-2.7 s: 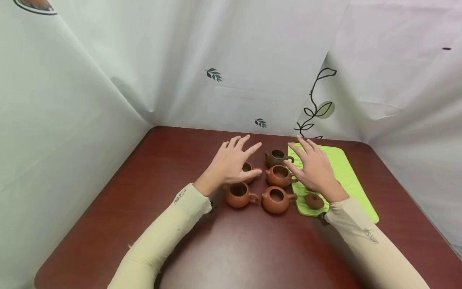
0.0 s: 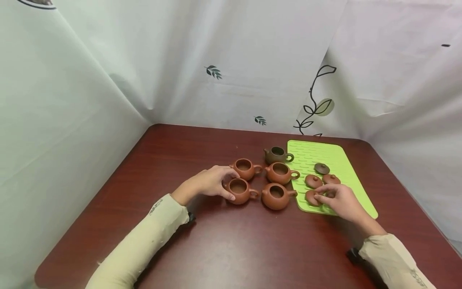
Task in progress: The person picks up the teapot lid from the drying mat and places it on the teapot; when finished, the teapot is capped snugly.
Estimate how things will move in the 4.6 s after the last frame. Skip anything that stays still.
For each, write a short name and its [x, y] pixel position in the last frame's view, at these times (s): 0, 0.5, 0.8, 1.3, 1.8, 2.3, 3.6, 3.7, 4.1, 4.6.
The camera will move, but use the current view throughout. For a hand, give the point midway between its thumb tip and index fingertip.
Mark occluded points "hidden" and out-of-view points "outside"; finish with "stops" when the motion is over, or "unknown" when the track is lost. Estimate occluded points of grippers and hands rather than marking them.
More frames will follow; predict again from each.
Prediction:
reddish-brown clay teapot lid: [313, 197] [314, 191] [309, 185] [290, 180] [273, 181] [261, 178] [237, 184] stops
right hand: [314, 197] [315, 190] [310, 185] [291, 180] [274, 182] [261, 180] [237, 185] stops

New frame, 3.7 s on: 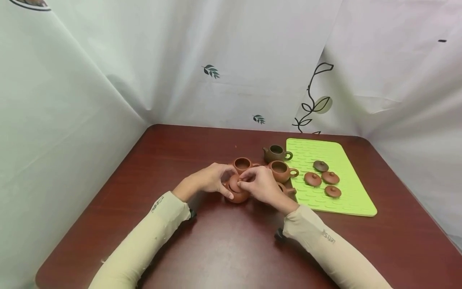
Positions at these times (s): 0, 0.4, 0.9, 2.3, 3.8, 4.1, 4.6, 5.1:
left hand: [233, 190] [233, 189] [233, 189] [232, 169] [238, 166] stops
right hand: [235, 184] [233, 183] [235, 185] [270, 181] [310, 174] stops

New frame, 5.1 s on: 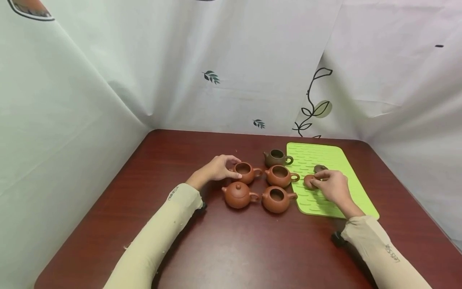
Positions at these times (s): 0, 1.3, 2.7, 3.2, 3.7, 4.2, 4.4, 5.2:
reddish-brown clay teapot lid: [310, 181] [287, 166] [266, 163] [258, 163] [252, 164] [246, 166] [245, 166] [241, 169]
right hand: [312, 179] [289, 166] [265, 162] [258, 161] [251, 164] [246, 165] [245, 165] [239, 165]

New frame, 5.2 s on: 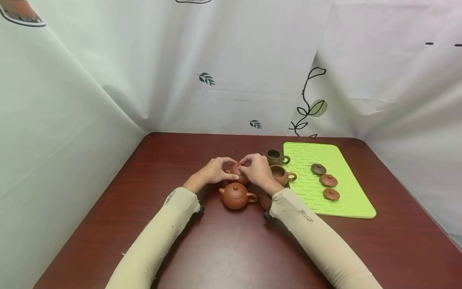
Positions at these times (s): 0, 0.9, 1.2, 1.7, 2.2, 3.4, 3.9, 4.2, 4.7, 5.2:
reddish-brown clay teapot lid: [331, 194] [331, 194] [331, 194] [331, 194] hidden [330, 193] [331, 192] [327, 191] [313, 190] [298, 188]
left hand: [235, 171] [234, 167] [237, 162] [263, 185] [271, 197] stops
right hand: [235, 166] [244, 167] [253, 168] [275, 175] [298, 183] [329, 193] [331, 193] [327, 193] [314, 191] [298, 191]

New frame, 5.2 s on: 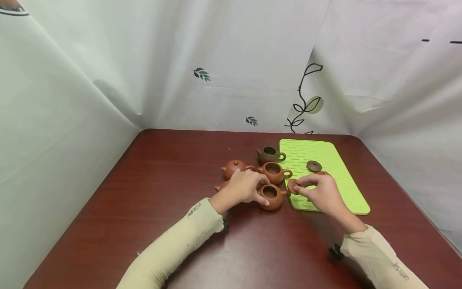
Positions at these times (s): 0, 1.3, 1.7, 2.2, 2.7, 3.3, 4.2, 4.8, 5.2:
reddish-brown clay teapot lid: [294, 186] [271, 190] stops
left hand: [267, 197] [266, 196] [267, 196] [267, 197] [266, 180] [269, 169] stops
right hand: [294, 188] [271, 191] [268, 192] [268, 192] [280, 185] [304, 177] [322, 175] stops

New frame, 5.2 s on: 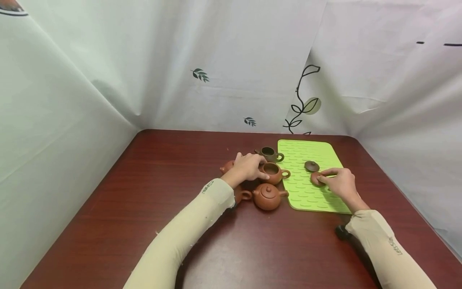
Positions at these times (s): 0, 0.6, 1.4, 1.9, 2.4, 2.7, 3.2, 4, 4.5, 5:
reddish-brown clay teapot lid: [318, 179] [311, 175] [293, 168] [283, 166] [275, 166] [273, 165] [269, 165] stops
left hand: [266, 171] [267, 170] [266, 170] [266, 170] [266, 170] [266, 170] [265, 169] [265, 170] [264, 171] [264, 160]
right hand: [319, 177] [313, 174] [294, 167] [283, 164] [276, 164] [274, 163] [270, 164] [269, 165] [269, 166] [278, 163]

